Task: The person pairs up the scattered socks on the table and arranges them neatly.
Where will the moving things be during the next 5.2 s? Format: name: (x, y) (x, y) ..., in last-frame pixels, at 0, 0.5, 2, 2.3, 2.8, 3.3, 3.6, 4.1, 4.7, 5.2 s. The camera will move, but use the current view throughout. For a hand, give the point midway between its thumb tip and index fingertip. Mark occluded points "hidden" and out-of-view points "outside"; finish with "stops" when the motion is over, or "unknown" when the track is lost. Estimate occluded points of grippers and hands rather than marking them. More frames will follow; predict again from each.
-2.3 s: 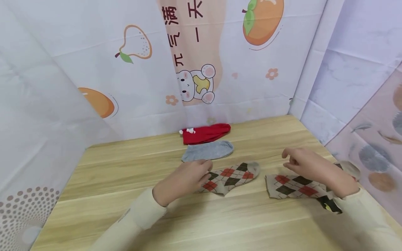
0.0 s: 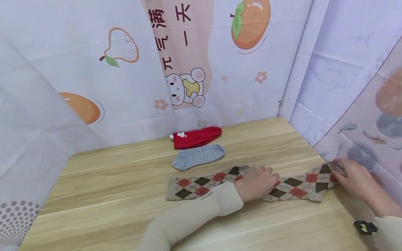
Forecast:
beige argyle sock: (305, 186) (306, 189) (291, 179) (286, 179) (272, 180) (255, 179) (247, 180) (234, 181) (217, 183) (210, 185)
left hand: (273, 187) (271, 189) (248, 179) (245, 176) (228, 180) (212, 180) (205, 181) (193, 182) (175, 186) (171, 185)
right hand: (337, 168) (342, 172) (335, 160) (331, 160) (317, 162) (300, 162) (293, 162) (281, 164) (260, 166) (250, 168)

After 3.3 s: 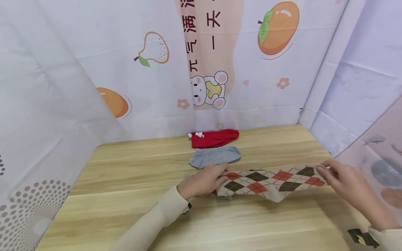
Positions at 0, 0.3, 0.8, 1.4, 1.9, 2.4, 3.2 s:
beige argyle sock: (272, 183) (264, 183) (252, 182) (234, 183) (228, 184) stops
left hand: (228, 179) (222, 179) (210, 180) (193, 181) (189, 180) stops
right hand: (320, 170) (313, 170) (300, 171) (278, 171) (268, 172) (263, 173) (259, 171)

